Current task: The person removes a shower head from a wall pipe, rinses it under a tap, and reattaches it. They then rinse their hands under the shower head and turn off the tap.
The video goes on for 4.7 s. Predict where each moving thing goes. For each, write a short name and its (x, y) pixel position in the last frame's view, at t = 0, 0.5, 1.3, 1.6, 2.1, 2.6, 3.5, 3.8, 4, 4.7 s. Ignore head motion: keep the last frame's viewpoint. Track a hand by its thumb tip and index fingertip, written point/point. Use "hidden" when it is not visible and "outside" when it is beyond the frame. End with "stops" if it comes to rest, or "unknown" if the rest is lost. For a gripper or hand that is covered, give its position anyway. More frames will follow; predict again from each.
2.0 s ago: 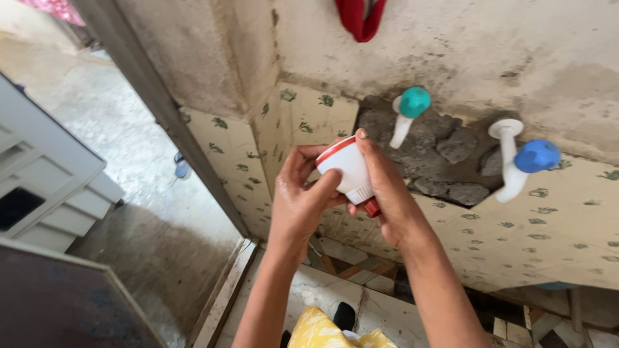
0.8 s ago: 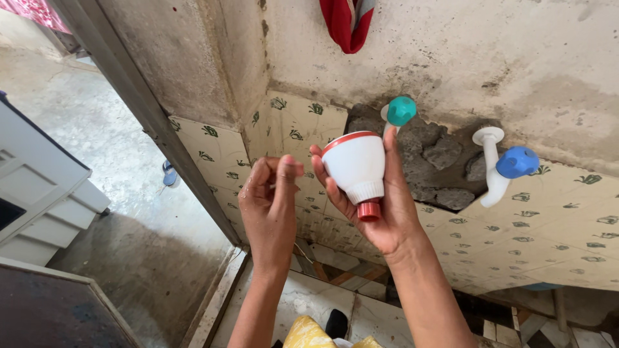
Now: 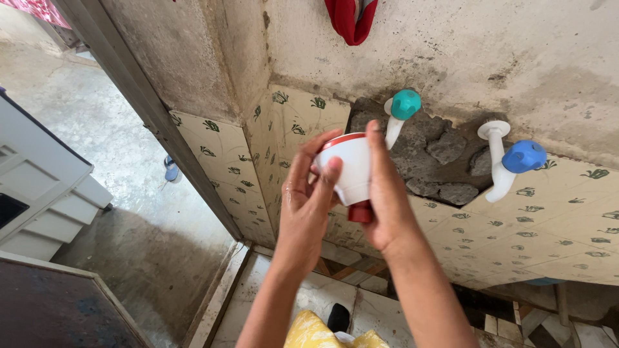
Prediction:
white shower head with red trim: (350, 172) (345, 171) (351, 165) (352, 168) (350, 171) (346, 160) (379, 139) (464, 110) (465, 125) (463, 159)
left hand: (336, 160)/(336, 136) (341, 173)/(329, 140) (346, 180)/(335, 130) (345, 181)/(335, 135) (342, 183)/(333, 135) (323, 162)/(317, 125) (357, 107)/(367, 107) (452, 136)/(444, 73) (440, 154)/(454, 73) (420, 170)/(433, 141)
right hand: (376, 124)/(339, 145) (374, 123)/(336, 142) (385, 120)/(342, 136) (386, 123)/(341, 141) (384, 126)/(339, 144) (384, 125)/(353, 120) (421, 109)/(392, 97) (500, 95)/(460, 91) (472, 105)/(481, 117) (488, 137)/(483, 132)

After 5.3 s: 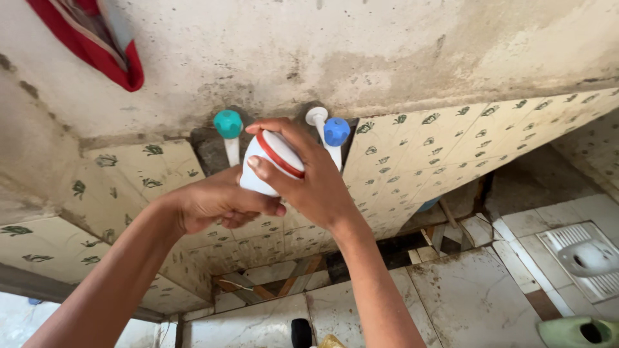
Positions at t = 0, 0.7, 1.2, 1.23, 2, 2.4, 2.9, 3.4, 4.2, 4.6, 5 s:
white shower head with red trim: (269, 166) (258, 166) (259, 161) (258, 163) (238, 164) (239, 164) (231, 169) (210, 184) (218, 186) (250, 209) (238, 197)
left hand: (279, 211)/(279, 199) (236, 183)/(229, 164) (244, 185)/(231, 185) (245, 184)/(229, 186) (227, 192)/(211, 189) (220, 191)/(209, 189) (213, 188)/(193, 155) (195, 168)/(192, 152) (211, 201)/(198, 162) (223, 128)/(202, 107) (244, 103)/(244, 117)
right hand: (251, 160)/(255, 131) (265, 153)/(268, 137) (256, 150)/(259, 132) (255, 151)/(258, 132) (242, 170)/(234, 133) (237, 171)/(245, 128) (203, 199)/(230, 138) (186, 207)/(208, 144) (204, 215)/(216, 155) (243, 189)/(244, 198) (249, 176)/(228, 197)

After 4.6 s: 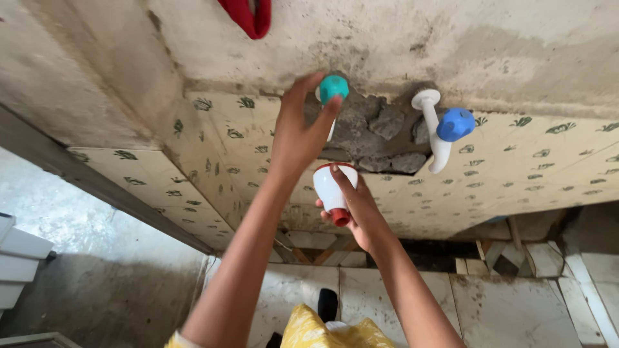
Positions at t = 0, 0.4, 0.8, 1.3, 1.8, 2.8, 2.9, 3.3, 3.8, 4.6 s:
white shower head with red trim: (335, 189) (316, 169) (321, 163) (316, 172) (328, 176) (321, 161) (315, 158) (330, 169) (349, 159) (359, 179)
left hand: (338, 99)/(319, 71) (357, 72)/(350, 87) (353, 60)/(348, 75) (303, 124)/(311, 121) (328, 162)/(330, 158) (352, 56)/(349, 93) (354, 56)/(345, 95) (352, 57)/(342, 95) (350, 58)/(341, 92) (318, 134)/(322, 141)
right hand: (336, 168)/(328, 174) (333, 150)/(305, 167) (323, 137)/(310, 149) (324, 156)/(314, 160) (329, 159)/(326, 161) (338, 144)/(317, 149) (335, 145)/(313, 152) (351, 157)/(323, 163) (372, 149)/(346, 150) (381, 166)/(362, 170)

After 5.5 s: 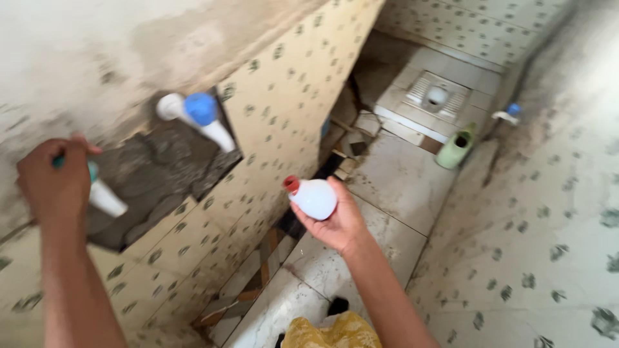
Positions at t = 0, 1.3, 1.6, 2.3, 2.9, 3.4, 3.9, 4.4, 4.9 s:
white shower head with red trim: (313, 197) outside (580, 12) outside outside hidden hidden hidden hidden
left hand: (79, 140)/(83, 157) outside (570, 39)/outside outside outside unknown
right hand: (331, 176)/(311, 182) outside/(603, 97) (589, 73)/(553, 93) outside outside unknown

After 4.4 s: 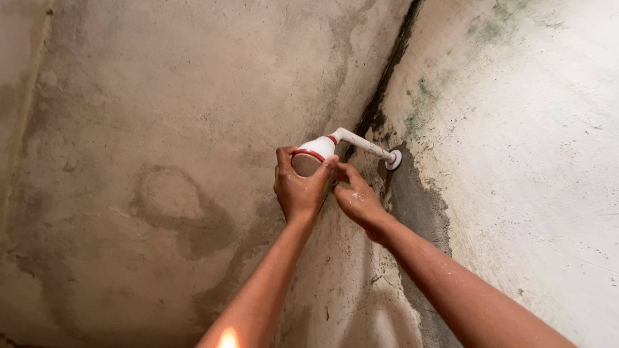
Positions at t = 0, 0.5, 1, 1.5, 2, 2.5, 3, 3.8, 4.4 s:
white shower head with red trim: (312, 156) (327, 157) (317, 150) (319, 144) (337, 152) (345, 151) (334, 161) (321, 147) (319, 142)
left hand: (338, 156)/(297, 151) (331, 180)/(332, 147) (329, 158)/(304, 121) (330, 133)/(299, 143) (340, 180)/(342, 117) (347, 157)/(320, 136) (332, 168)/(332, 136) (324, 165)/(309, 112) (317, 141)/(299, 120)
right hand: (338, 188)/(339, 165) (340, 152)/(320, 166) (341, 136)/(324, 151) (339, 138)/(316, 149) (366, 141)/(337, 163) (365, 136)/(343, 152) (339, 150)/(330, 168) (340, 147)/(323, 159) (331, 151)/(316, 166)

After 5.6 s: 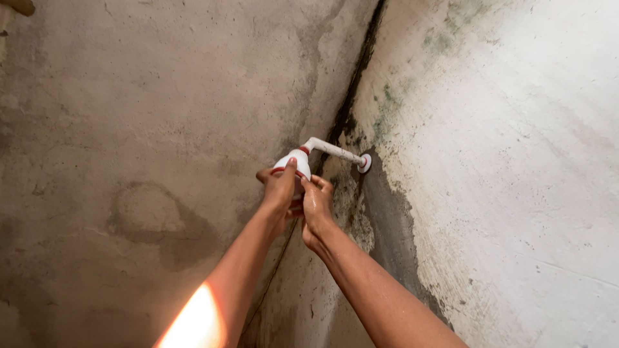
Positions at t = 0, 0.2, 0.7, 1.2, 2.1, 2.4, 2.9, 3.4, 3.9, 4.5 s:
left hand: (294, 161)/(275, 172) (304, 178)/(271, 153) (292, 162)/(287, 128) (281, 151)/(279, 169) (260, 149)/(267, 153) (268, 149)/(270, 152) (269, 151)/(269, 154) (253, 129)/(265, 127) (270, 153)/(272, 155) (321, 159)/(283, 148)
right hand: (305, 181)/(308, 180) (310, 183)/(304, 181) (318, 164)/(287, 180) (317, 181)/(331, 160) (275, 210)/(297, 181) (288, 190)/(322, 147) (295, 205)/(327, 178) (288, 200)/(324, 172) (294, 198)/(319, 159) (331, 182)/(340, 166)

